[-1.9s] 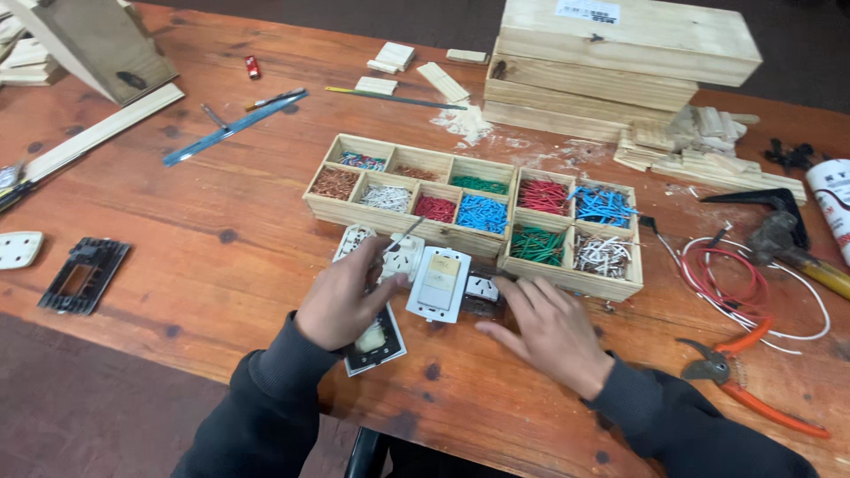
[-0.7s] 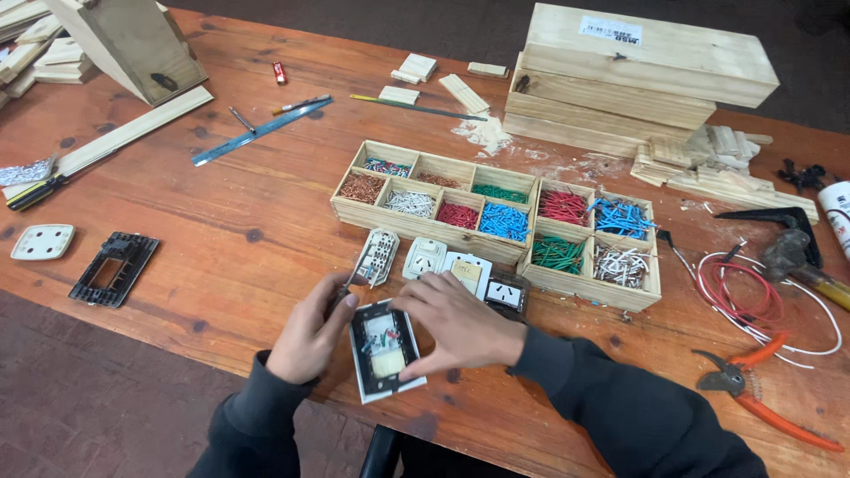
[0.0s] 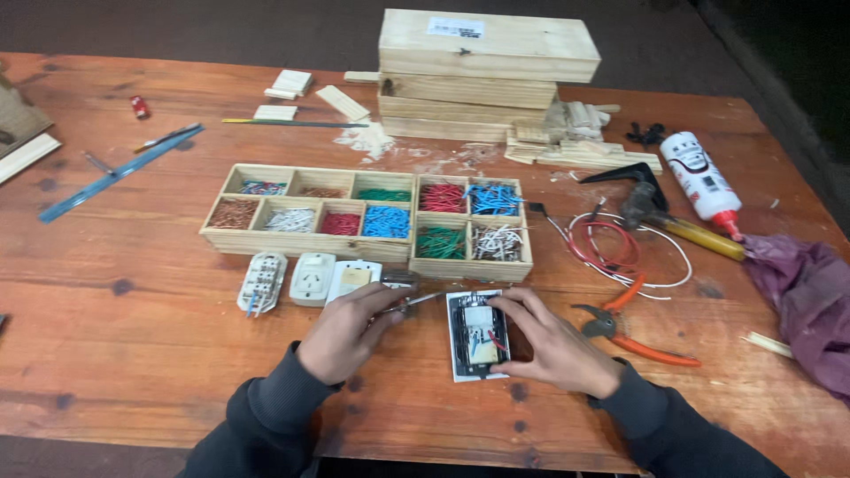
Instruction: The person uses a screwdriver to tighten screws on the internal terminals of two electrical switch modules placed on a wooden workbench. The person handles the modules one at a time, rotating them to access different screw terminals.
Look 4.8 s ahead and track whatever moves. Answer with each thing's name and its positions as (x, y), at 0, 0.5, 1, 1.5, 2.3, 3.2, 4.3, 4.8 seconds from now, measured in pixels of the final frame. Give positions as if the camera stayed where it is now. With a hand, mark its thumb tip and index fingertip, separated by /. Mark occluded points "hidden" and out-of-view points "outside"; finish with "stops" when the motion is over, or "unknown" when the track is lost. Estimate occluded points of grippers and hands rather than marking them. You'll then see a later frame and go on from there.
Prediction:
orange-handled screwdriver: (402, 305) (433, 305) (434, 306) (439, 309) (440, 312) (440, 311) stops
black switch module with white plate: (478, 335) (497, 322) (500, 323) (500, 318) (501, 316) (501, 318) (501, 327) (503, 325)
short blue wire piece: (475, 347) (496, 336) (499, 338) (501, 340) (499, 337) (498, 334) hidden hidden
left hand: (397, 312)/(411, 289) (426, 311)/(431, 293) (424, 309)/(433, 295) (430, 311)/(436, 297) (430, 315)/(434, 300) (435, 319)/(435, 305) (435, 300)/(435, 296) (434, 310)/(432, 295)
right hand: (492, 373)/(486, 305) (513, 356)/(507, 287) (507, 344)/(509, 280) (508, 339)/(506, 277) (507, 338)/(505, 278) stops

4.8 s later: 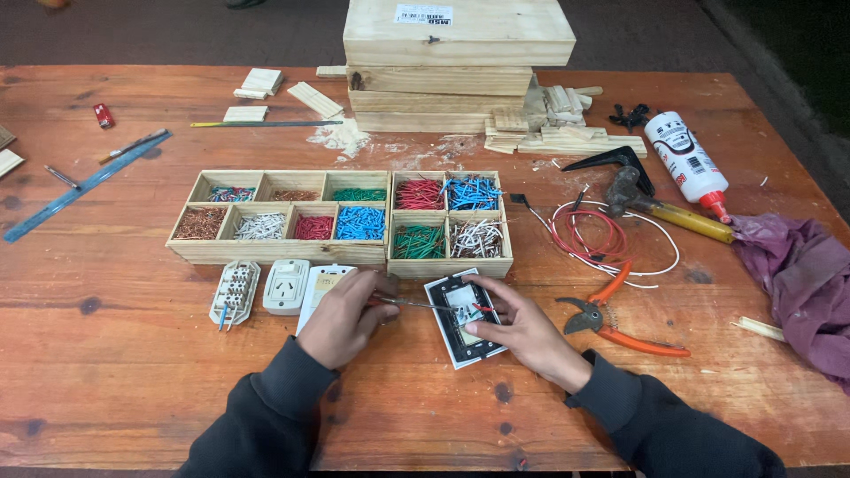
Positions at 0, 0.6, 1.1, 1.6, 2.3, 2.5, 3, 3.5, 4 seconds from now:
left hand: (396, 309)/(392, 294) (399, 308)/(395, 297) (397, 305)/(396, 291) (398, 309)/(395, 292) (398, 298)/(396, 299) (399, 321)/(393, 295) (403, 318)/(395, 291) (404, 324)/(396, 293) (401, 316)/(395, 289)

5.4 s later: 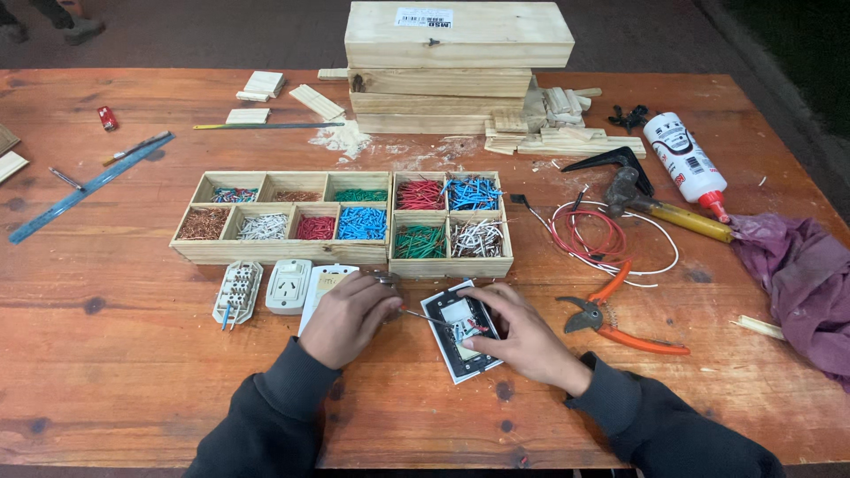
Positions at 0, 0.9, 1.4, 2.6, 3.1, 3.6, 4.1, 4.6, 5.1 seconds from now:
orange-handled screwdriver: (404, 311) (414, 325) (418, 330) (403, 283) (399, 264) (392, 276) (406, 292) (414, 302) (416, 301)
black switch module with white plate: (464, 331) (460, 340) (457, 344) (460, 345) (460, 345) (460, 345) (462, 340) (481, 291) (480, 292)
short blue wire piece: hidden (456, 334) (454, 336) (476, 269) (460, 197) hidden hidden hidden hidden
short green wire piece: hidden hidden hidden (464, 340) (464, 340) (464, 340) (476, 322) (490, 302) (486, 301)
left hand: (399, 297)/(395, 302) (407, 327)/(408, 319) (416, 334)/(416, 324) (401, 292)/(406, 286) (391, 275)/(395, 269) (390, 285)/(393, 277) (399, 301)/(404, 280) (406, 309)/(406, 297) (408, 309)/(407, 297)
right hand: (465, 341)/(462, 286) (461, 339)/(461, 330) (459, 335)/(455, 330) (484, 278)/(483, 269) (461, 205)/(464, 201) (494, 285)/(479, 286) (468, 353)/(460, 335) (486, 307)/(483, 285) (483, 308)/(481, 286)

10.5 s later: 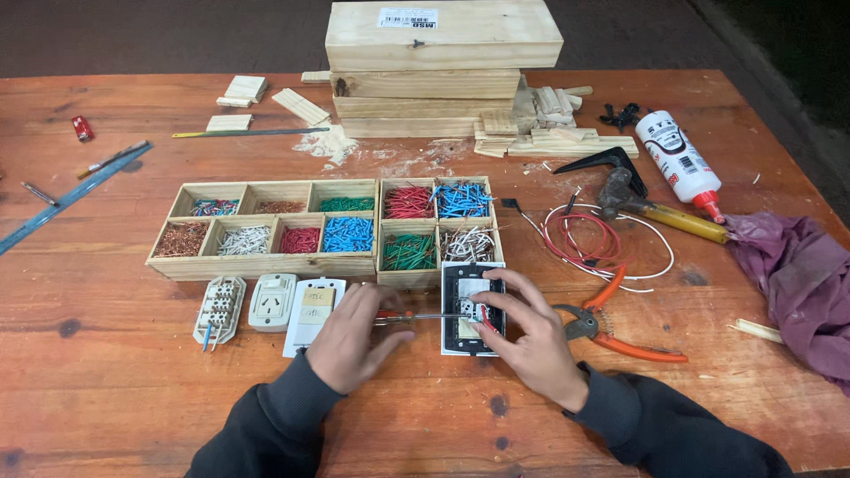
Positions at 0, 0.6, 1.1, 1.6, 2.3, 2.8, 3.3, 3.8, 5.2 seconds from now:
left hand: (413, 332)/(398, 313) (401, 325)/(403, 317) (406, 332)/(401, 326) (410, 337)/(400, 322) (400, 320)/(391, 333) (405, 322)/(396, 323) (413, 335)/(397, 317) (406, 325)/(395, 321) (408, 329)/(396, 328)

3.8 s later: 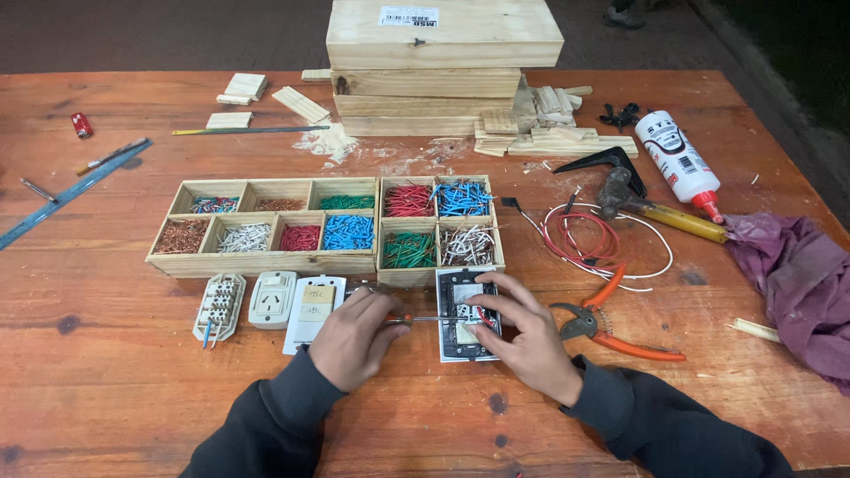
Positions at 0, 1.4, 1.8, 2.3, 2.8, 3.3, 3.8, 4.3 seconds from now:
orange-handled screwdriver: (408, 319) (409, 326) (400, 334) (401, 323) (398, 320) (349, 270) (356, 286) (385, 294)
black switch module with white plate: (469, 313) (464, 317) (462, 325) (456, 346) stops
short green wire piece: hidden hidden hidden (462, 341) (455, 342) (429, 270) (423, 247) hidden
left hand: (405, 324)/(395, 320) (408, 327)/(395, 326) (399, 323)/(376, 344) (397, 319)/(381, 323) (396, 317)/(379, 323) (349, 279)/(346, 273) (354, 290)/(352, 276) (381, 309)/(386, 292)
right hand: (472, 326)/(468, 304) (469, 329)/(464, 308) (465, 335)/(461, 316) (454, 354)/(456, 336) (455, 344)/(458, 338) (433, 277)/(428, 269) (435, 255)/(427, 249) (488, 319)/(472, 314)

